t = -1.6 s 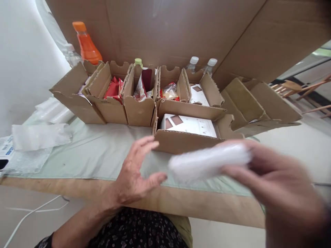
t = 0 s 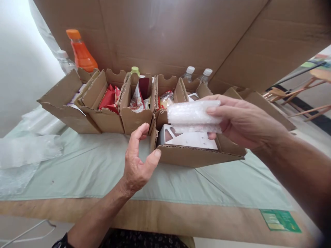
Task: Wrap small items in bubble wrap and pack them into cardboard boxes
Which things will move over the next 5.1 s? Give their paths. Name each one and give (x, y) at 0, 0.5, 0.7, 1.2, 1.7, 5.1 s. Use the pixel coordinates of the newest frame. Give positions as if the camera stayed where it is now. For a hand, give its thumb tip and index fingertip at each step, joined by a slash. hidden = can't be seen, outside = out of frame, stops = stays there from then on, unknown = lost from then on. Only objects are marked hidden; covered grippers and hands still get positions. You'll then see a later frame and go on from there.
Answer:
bubble wrap strip: (194, 116) (164, 129) (162, 134) (157, 132) (162, 136) (235, 154)
cardboard box holding a white carton: (194, 141) (193, 142) (191, 141) (188, 144) (190, 143) (243, 140)
left hand: (157, 150)/(147, 123) (166, 150)/(152, 125) (164, 150)/(151, 127) (161, 149)/(153, 130) (162, 151)/(158, 133) (241, 213)/(250, 175)
right hand: (200, 113)/(196, 107) (166, 126)/(159, 125) (161, 125)/(156, 126) (160, 130)/(162, 133) (162, 138)/(157, 134) (286, 155)/(250, 146)

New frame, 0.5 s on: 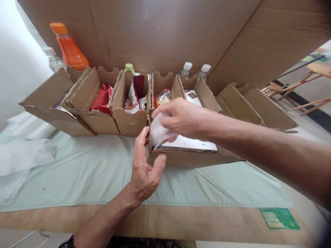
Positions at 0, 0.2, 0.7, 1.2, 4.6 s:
bubble wrap strip: (160, 130) (159, 135) (154, 133) (159, 137) (235, 154)
cardboard box holding a white carton: (191, 145) (189, 144) (186, 146) (188, 145) (243, 139)
left hand: (162, 153)/(147, 127) (161, 154)/(145, 129) (158, 152)/(148, 132) (159, 154)/(154, 134) (241, 215)/(251, 176)
right hand: (162, 127)/(154, 126) (157, 126)/(152, 128) (156, 132)/(158, 135) (159, 140)/(153, 135) (289, 154)/(251, 145)

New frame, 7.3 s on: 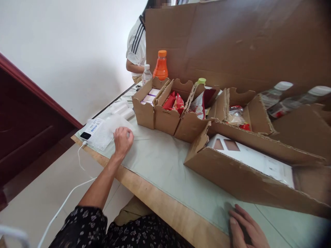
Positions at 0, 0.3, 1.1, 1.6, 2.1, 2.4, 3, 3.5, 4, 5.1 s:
bubble wrap strip: (118, 126) (186, 192) (199, 212) (199, 214) (192, 217) (188, 208) (188, 223) (194, 212) (251, 223) (211, 144)
left hand: (130, 135)/(132, 136) (181, 209)/(186, 215) outside/(205, 234) (178, 216)/(187, 204) (174, 214)/(181, 215) (169, 204)/(175, 202) (177, 212)/(183, 208) (178, 207)/(175, 196) (223, 209)/(223, 193) (203, 169)/(200, 145)
right hand: (229, 218)/(226, 211) (218, 218)/(215, 202) outside/(203, 242) outside/(202, 237) (204, 233)/(199, 222) (192, 229)/(190, 221) (198, 230)/(192, 217) (201, 220)/(192, 215) (264, 230)/(257, 215) (250, 148)/(254, 151)

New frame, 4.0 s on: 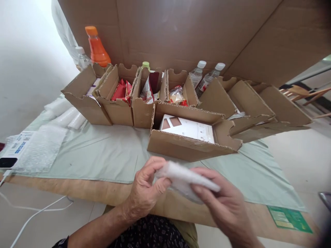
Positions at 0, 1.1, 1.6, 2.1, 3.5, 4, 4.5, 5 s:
bubble wrap strip: (186, 180) (160, 124) (187, 117) (176, 116) (212, 147) hidden hidden hidden
cardboard box holding a white carton: (190, 134) (191, 134) (267, 127) (240, 119) (205, 127) (195, 93) stops
cardboard box holding a snack bag: (179, 90) (179, 90) (179, 90) (179, 90) (179, 90) (179, 90) (187, 132) (219, 179)
left hand: (169, 179)/(168, 165) (158, 148)/(151, 127) (201, 166)/(182, 128) (197, 172)/(170, 125) (223, 197)/(233, 166) (193, 170)/(198, 155) (147, 169)/(149, 158) (167, 186)/(163, 157)
right hand: (196, 180)/(192, 171) (181, 119)/(186, 120) unknown

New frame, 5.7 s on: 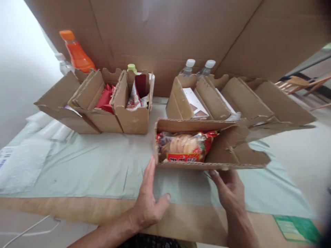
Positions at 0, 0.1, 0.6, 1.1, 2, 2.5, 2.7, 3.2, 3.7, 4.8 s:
bubble wrap strip: (62, 132) (62, 132) (62, 132) (45, 130) (153, 198) (163, 221) (162, 205) (159, 191) (157, 187) (140, 199)
cardboard box holding a snack bag: (199, 147) (195, 140) stops
left hand: (165, 193)/(155, 160) (166, 188)/(160, 157) (116, 183)/(121, 169) (112, 179)/(113, 166) (141, 195)/(144, 188) (135, 213)/(141, 207) (129, 192)/(129, 188) (116, 175)/(108, 157) (142, 204)/(148, 191) (121, 240)/(133, 191)
right hand: (212, 169)/(215, 164) (214, 172)/(217, 168) (110, 167)/(106, 168) (41, 141)/(46, 145) (191, 210)/(187, 181) (196, 217)/(188, 206) (210, 208)/(203, 207) (207, 199)/(212, 187) (222, 218)/(219, 205) (145, 238)/(140, 234)

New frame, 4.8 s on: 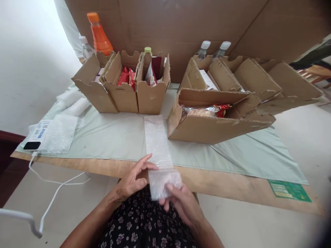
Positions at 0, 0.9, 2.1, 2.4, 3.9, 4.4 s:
bubble wrap strip: (160, 157) (157, 148) (154, 164) (170, 169) (228, 126) hidden
cardboard box holding a snack bag: (211, 118) (211, 118) (211, 118) (211, 118) (211, 118) (246, 86)
left hand: (150, 179)/(153, 154) (149, 163)/(152, 157) (155, 168)/(157, 160) (168, 176)/(167, 153) (185, 142)/(173, 119) (210, 134)/(187, 96)
right hand: (167, 179)/(160, 182) (165, 165)/(162, 160) (164, 167)/(165, 159) (174, 172)/(173, 169) (251, 135)/(244, 131) unknown

